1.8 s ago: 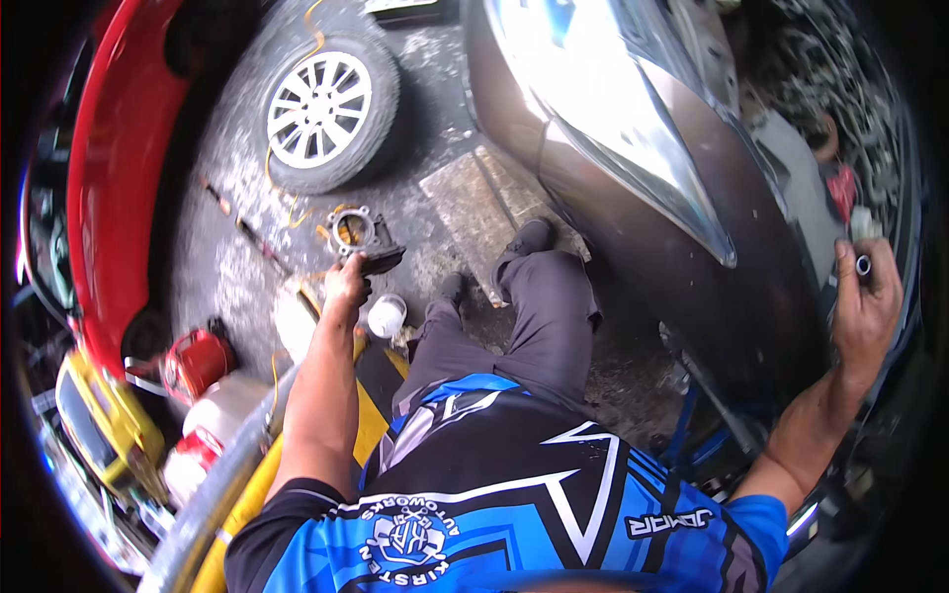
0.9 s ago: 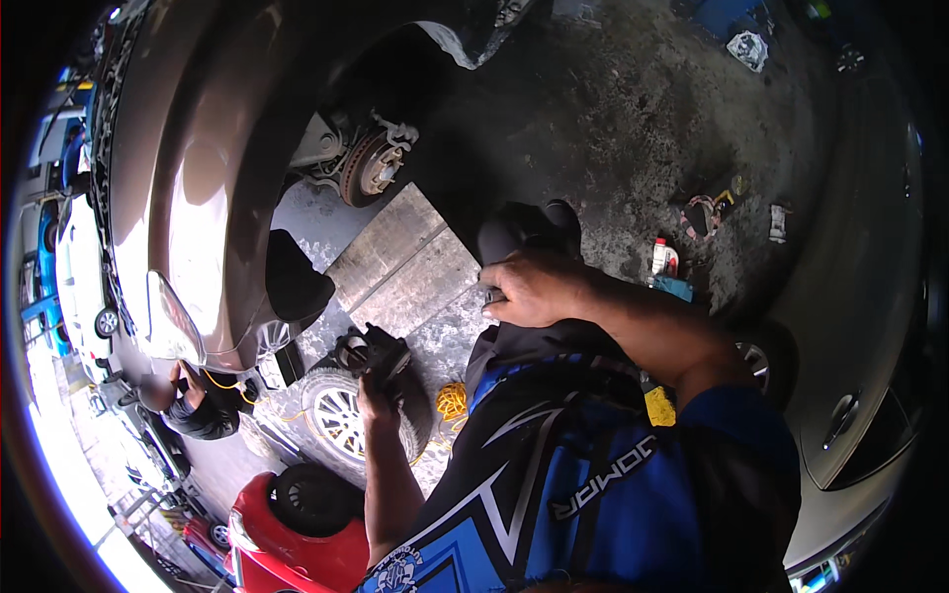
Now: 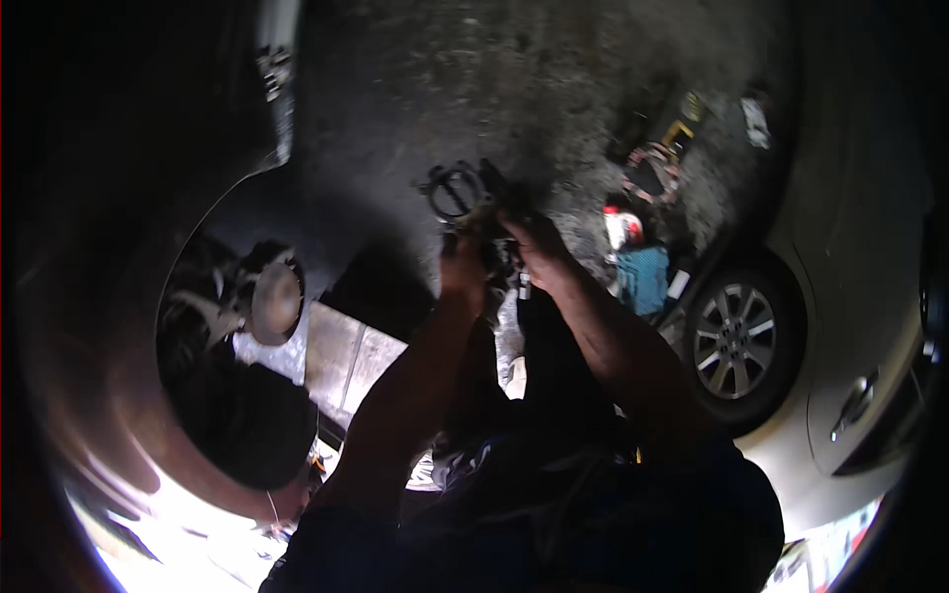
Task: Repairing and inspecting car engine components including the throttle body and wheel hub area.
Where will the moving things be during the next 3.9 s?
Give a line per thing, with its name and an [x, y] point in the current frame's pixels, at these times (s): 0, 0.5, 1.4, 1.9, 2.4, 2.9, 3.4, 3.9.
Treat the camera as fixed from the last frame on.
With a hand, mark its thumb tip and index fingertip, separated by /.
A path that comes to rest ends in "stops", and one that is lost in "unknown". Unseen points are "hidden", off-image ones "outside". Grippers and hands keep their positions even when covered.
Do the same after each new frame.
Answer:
metal throttle body: [464, 196] [544, 201] [661, 165] [655, 177] hidden hidden hidden hidden
chrome socket with extension: [523, 285] [552, 274] [663, 211] [568, 180] [450, 155] [291, 257] [318, 263] [289, 244]
left hand: [468, 228]/[485, 219] [530, 226]/[531, 232] [383, 323]/[374, 326] [393, 306]/[391, 313] [327, 304]/[314, 317] [231, 305]/[223, 326] [227, 311]/[221, 325] [274, 298]/[251, 304]
right hand: [501, 213]/[498, 219] [566, 216]/[561, 222] [680, 172]/[673, 179] [625, 210]/[628, 214] [433, 159]/[438, 157] [300, 257]/[301, 249] [334, 255]/[335, 252] [299, 243]/[295, 235]

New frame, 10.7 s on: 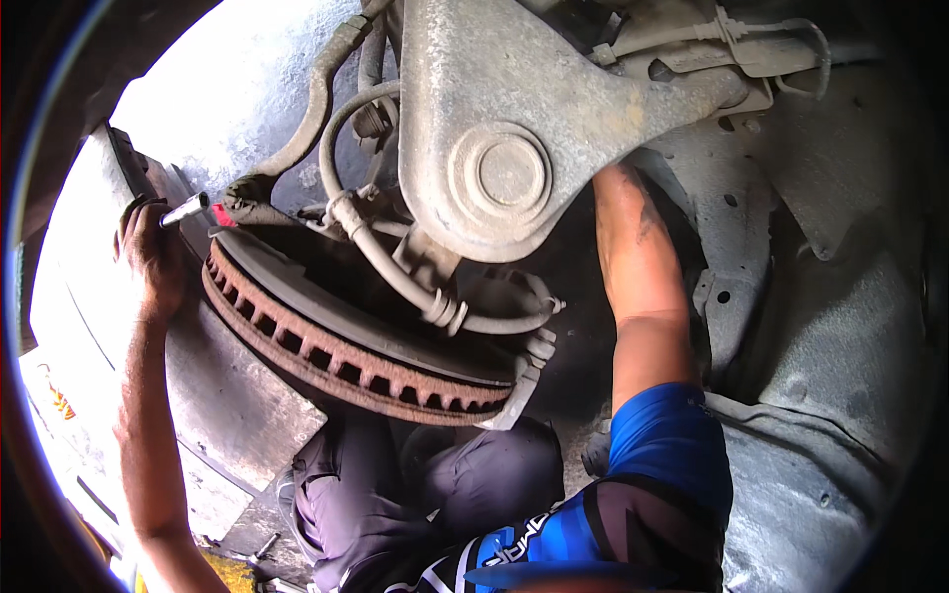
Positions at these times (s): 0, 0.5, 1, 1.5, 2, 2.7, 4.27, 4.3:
chrome socket with extension: [184, 211] [214, 183] [194, 184] [171, 561] hidden hidden hidden hidden
small metal tool: hidden hidden [636, 270] [495, 533] hidden hidden hidden hidden
left hand: [165, 225]/[166, 207] [181, 209]/[177, 199] [177, 232]/[172, 216] [184, 572]/[185, 558] unknown

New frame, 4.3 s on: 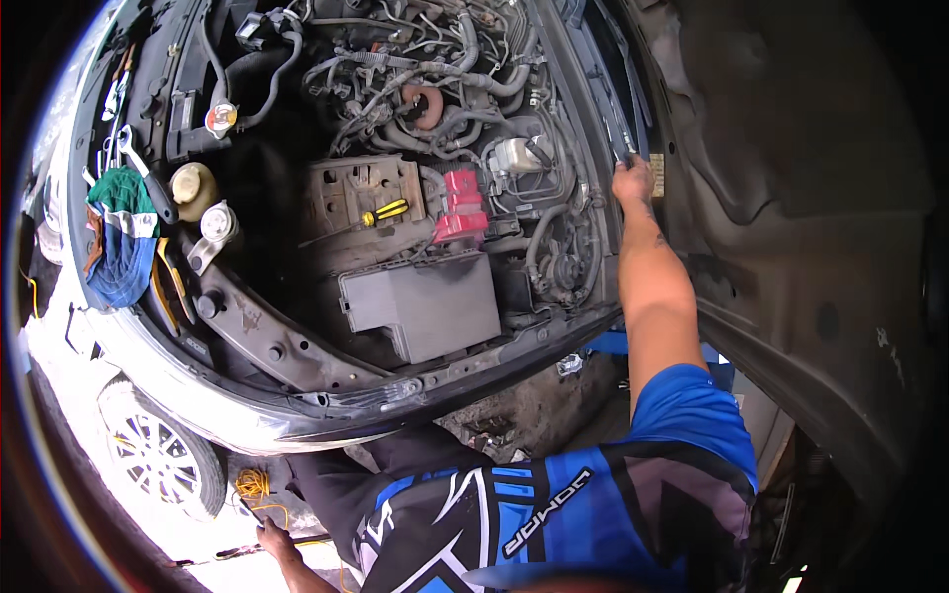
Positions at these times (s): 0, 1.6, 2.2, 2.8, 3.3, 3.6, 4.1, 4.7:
chrome socket with extension: [254, 514] [108, 172] stops
blue and green rag: [122, 234] [134, 217] [161, 303] [200, 328] [203, 293] [145, 313] [235, 327] [127, 228]
left hand: [262, 516]/[268, 520] [125, 236]/[118, 212] [191, 412]/[170, 324] [214, 315]/[264, 254] [216, 345]/[189, 236] [162, 363]/[156, 238] [168, 276]/[200, 254] [123, 217]/[98, 227]
right hand: [618, 161]/[624, 156] [401, 316]/[393, 273] [299, 296]/[262, 277] [184, 396]/[175, 316] [230, 229]/[188, 219] [196, 293]/[168, 306] [210, 356]/[202, 291] [485, 80]/[482, 79]

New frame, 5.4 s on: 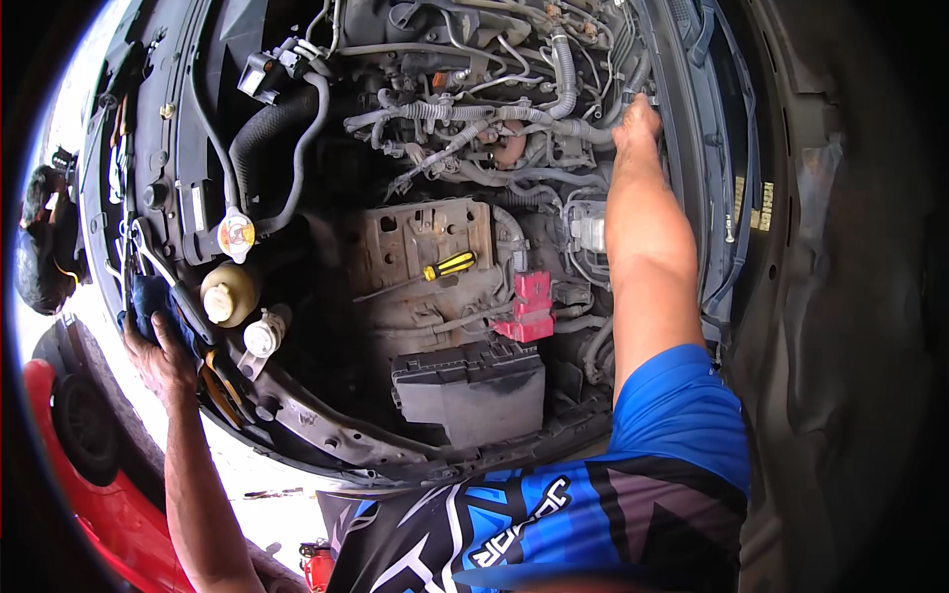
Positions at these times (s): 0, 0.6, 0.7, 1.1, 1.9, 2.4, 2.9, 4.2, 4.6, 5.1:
blue and green rag: [156, 308] [160, 309] [161, 310] [158, 307] [161, 306] [178, 303] [164, 311] [180, 383] stops
yellow-handled pliers: [220, 388] [220, 388] [220, 388] [220, 388] [220, 388] [220, 388] [218, 381] [731, 240] [664, 145] [600, 138]
right hand: [636, 91]/[629, 98] [640, 96]/[637, 110] [642, 97]/[635, 109] [630, 96]/[633, 112] [594, 109]/[609, 113] [607, 102]/[615, 99] [246, 388]/[262, 353] [719, 270]/[712, 228] [675, 155]/[664, 144] [592, 155]/[605, 154]

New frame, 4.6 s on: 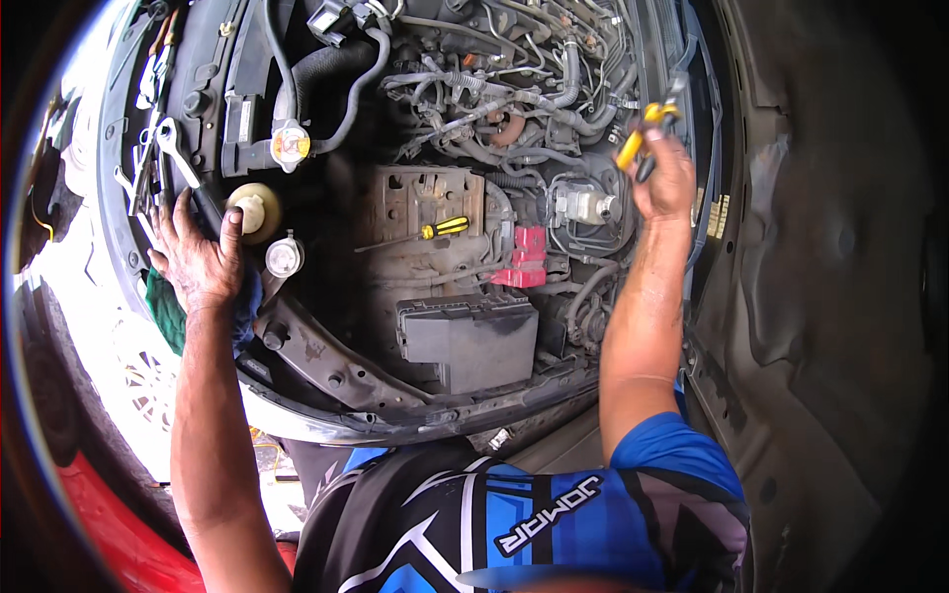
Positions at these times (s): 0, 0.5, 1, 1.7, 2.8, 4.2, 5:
blue and green rag: [181, 308] [181, 308] [181, 308] [181, 308] [181, 308] [181, 308] [189, 245]
yellow-handled pliers: [651, 129] [591, 129] [600, 143] [598, 133] [603, 152] [475, 186] [249, 293]
right hand: [656, 140]/[647, 133] [581, 143]/[590, 145] [577, 128]/[592, 135] [586, 153]/[592, 155] [586, 150]/[593, 156] [490, 242]/[494, 213] [400, 221]/[395, 200]

